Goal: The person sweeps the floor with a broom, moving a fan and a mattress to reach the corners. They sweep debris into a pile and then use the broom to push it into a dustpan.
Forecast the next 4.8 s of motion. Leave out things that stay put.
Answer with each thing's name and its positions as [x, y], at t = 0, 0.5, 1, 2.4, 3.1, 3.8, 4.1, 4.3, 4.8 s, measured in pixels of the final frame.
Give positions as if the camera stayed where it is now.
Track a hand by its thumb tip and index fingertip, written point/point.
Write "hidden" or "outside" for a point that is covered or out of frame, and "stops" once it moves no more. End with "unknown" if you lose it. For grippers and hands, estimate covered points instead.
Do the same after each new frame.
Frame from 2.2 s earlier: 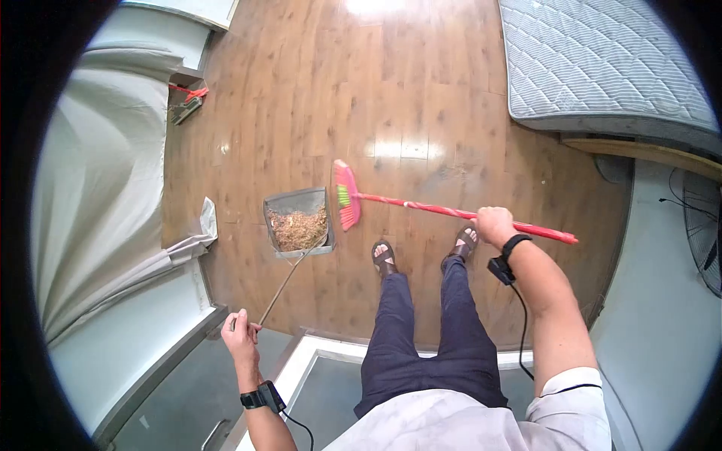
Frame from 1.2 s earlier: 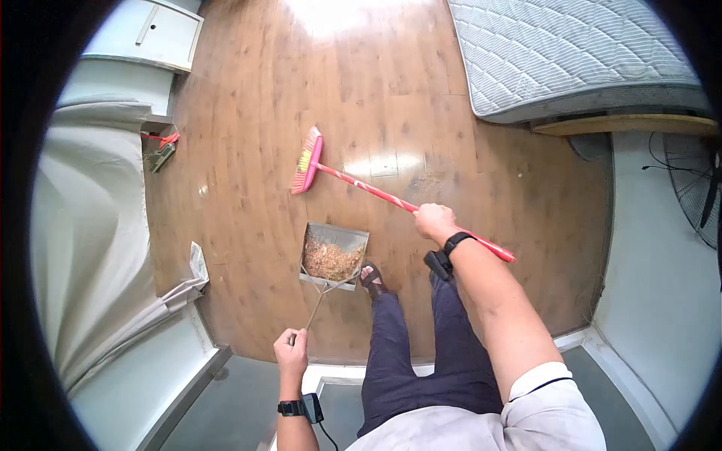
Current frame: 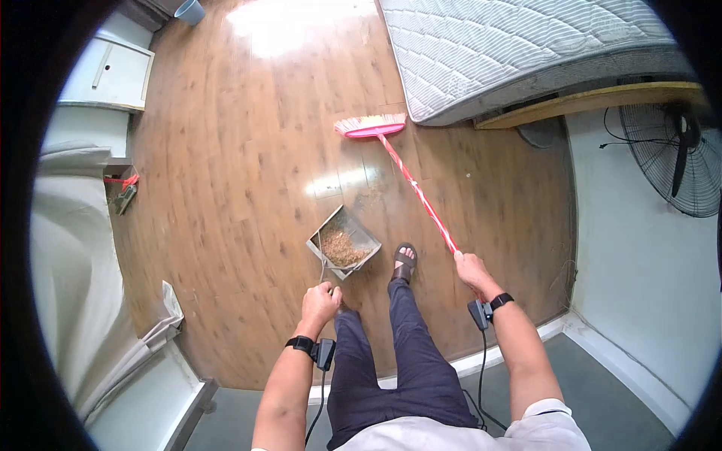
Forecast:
red broom with pink head: [413, 185] [439, 199] [473, 206] [405, 248] [424, 248] [295, 226] [315, 237] [359, 221] [401, 291]
gray long-handled dustpan: [343, 245] [353, 249] [354, 251] [306, 275] [278, 301] [298, 303] [311, 295] [309, 296] [298, 304]
left hand: [337, 288]/[331, 294] [342, 292]/[336, 297] [342, 298]/[337, 301] [293, 341]/[289, 345] [251, 387]/[247, 391] [277, 369]/[274, 372] [290, 373]/[285, 377] [289, 360]/[285, 365] [294, 348]/[292, 349]
right hand: [456, 253]/[460, 266] [470, 273]/[469, 292] [491, 270]/[491, 285] [476, 332]/[486, 339] [491, 267]/[507, 265] [361, 271]/[373, 275] [350, 251]/[357, 253] [410, 255]/[421, 258] [451, 380]/[458, 384]

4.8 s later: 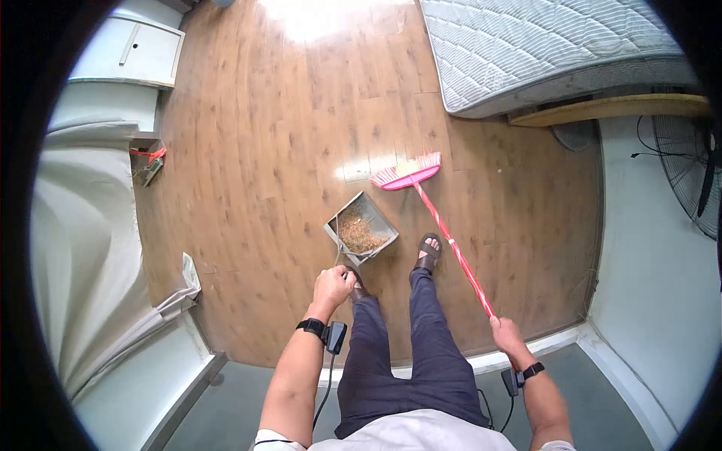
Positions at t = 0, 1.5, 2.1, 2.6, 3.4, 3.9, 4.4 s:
red broom with pink head: [447, 233] [409, 269] [418, 290] [441, 280] [444, 245] [431, 252] [426, 268]
gray long-handled dustpan: [360, 230] [363, 227] [366, 228] [363, 227] [318, 237] [266, 271] [252, 303]
left hand: [351, 273]/[346, 278] [371, 255]/[369, 260] [372, 253]/[370, 257] [378, 258]/[375, 262] [304, 294]/[308, 305] [264, 303]/[269, 311] [261, 327]/[262, 327]
right hand: [492, 317]/[497, 326] [454, 360]/[463, 363] [455, 370]/[463, 374] [463, 363]/[469, 366] [475, 346]/[483, 352] [456, 320]/[461, 330] [463, 328]/[468, 340]

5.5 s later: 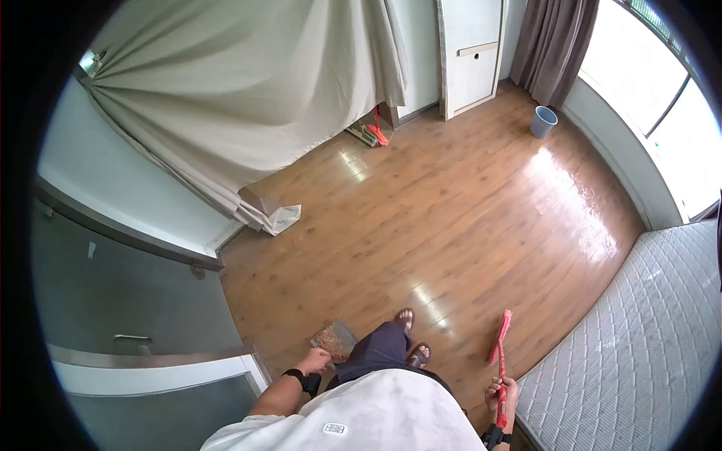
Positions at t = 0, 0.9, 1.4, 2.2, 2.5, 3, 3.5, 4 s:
red broom with pink head: [501, 366] [474, 128] [450, 99] [476, 107] [455, 100] [461, 108] [452, 99] [459, 99]
left hand: [330, 359]/[331, 362] [439, 148]/[438, 156] [454, 113]/[456, 119] [489, 126]/[490, 126] [458, 119]/[459, 121] [479, 122]/[478, 127] [464, 117]/[464, 120] [477, 112]/[474, 117]
right hand: [504, 376]/[501, 380] [496, 157]/[494, 159] [472, 109]/[471, 112] [513, 109]/[508, 114] [478, 98]/[475, 101] [497, 98]/[493, 105] [478, 94]/[470, 100] [494, 106]/[491, 110]

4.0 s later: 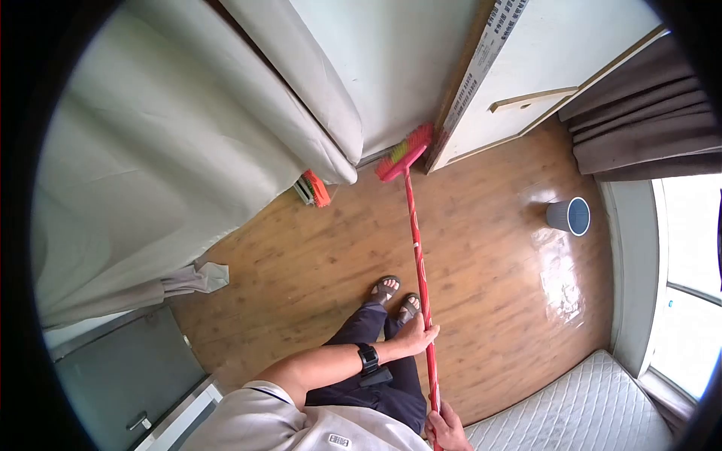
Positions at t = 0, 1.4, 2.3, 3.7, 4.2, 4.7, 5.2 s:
red broom with pink head: [421, 271] [422, 287] [453, 295] [479, 337] [494, 331] [531, 360] [546, 258]
left hand: [437, 324]/[427, 325] [433, 329]/[421, 336] [446, 325]/[438, 319] [473, 382]/[469, 380] [479, 358]/[475, 358] [507, 393]/[502, 392] [532, 296]/[527, 302]
right hand: [433, 412]/[429, 406] [433, 392]/[424, 385] [447, 376]/[437, 378] [478, 426]/[470, 422] [494, 401]/[487, 396] [517, 436]/[512, 429] [563, 330]/[555, 327]

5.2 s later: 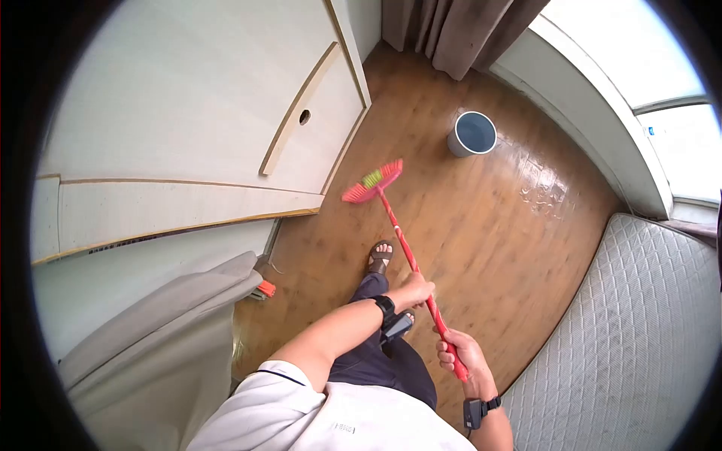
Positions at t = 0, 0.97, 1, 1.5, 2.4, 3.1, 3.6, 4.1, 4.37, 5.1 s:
red broom with pink head: [408, 254] [465, 203] [473, 209] [563, 268] [469, 44] [507, 66] [573, 136] [595, 206] [587, 159] [592, 231]
left hand: [432, 288]/[428, 298] [476, 245]/[464, 246] [484, 254]/[471, 255] [555, 317]/[544, 315] [479, 69]/[475, 73] [510, 84]/[507, 84] [572, 165]/[566, 162] [592, 247]/[584, 226] [579, 193]/[572, 179] [581, 262]/[579, 246]
right hand: [450, 333]/[440, 333] [507, 274]/[496, 273] [515, 284]/[504, 282] [572, 344]/[572, 346] [523, 62]/[513, 65] [535, 92]/[526, 89] [594, 180]/[588, 174] [609, 267]/[599, 260] [603, 213]/[596, 208] [599, 280]/[592, 273]

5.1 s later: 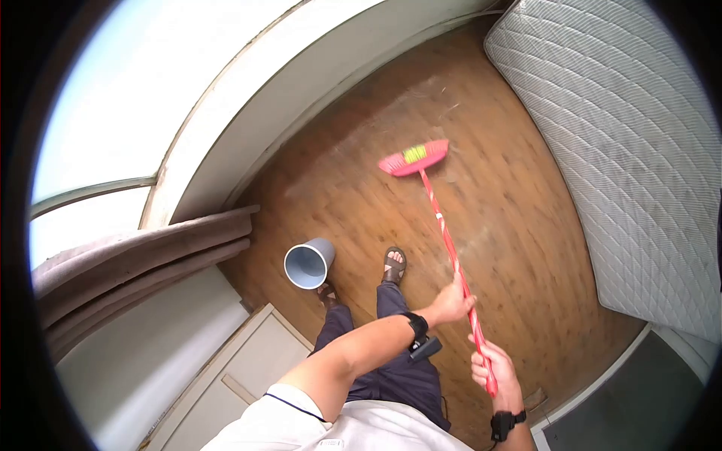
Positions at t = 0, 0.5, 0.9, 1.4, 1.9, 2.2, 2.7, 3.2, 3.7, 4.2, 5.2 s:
red broom with pink head: [449, 244] [478, 297] [326, 216] [325, 146] [414, 78] [462, 91] [569, 140] [495, 29] [499, 4] [505, 45] outside
left hand: [471, 297]/[457, 269] [487, 357]/[475, 320] [362, 241]/[351, 235] [357, 167]/[352, 170] [438, 117]/[429, 112] [481, 139]/[467, 132] [581, 203]/[563, 190] [508, 68]/[502, 69] [525, 39]/[515, 41] [519, 59]/[512, 65] [508, 21]/[509, 34]
right hand: [483, 346]/[472, 338] [487, 413]/[479, 402] [390, 309]/[383, 305] [374, 194]/[365, 197] [480, 147]/[465, 147] [533, 148]/[520, 148] [640, 215]/[622, 219] [553, 64]/[547, 65] [562, 26]/[556, 27] [556, 101]/[557, 117] [529, 6]/[524, 9]

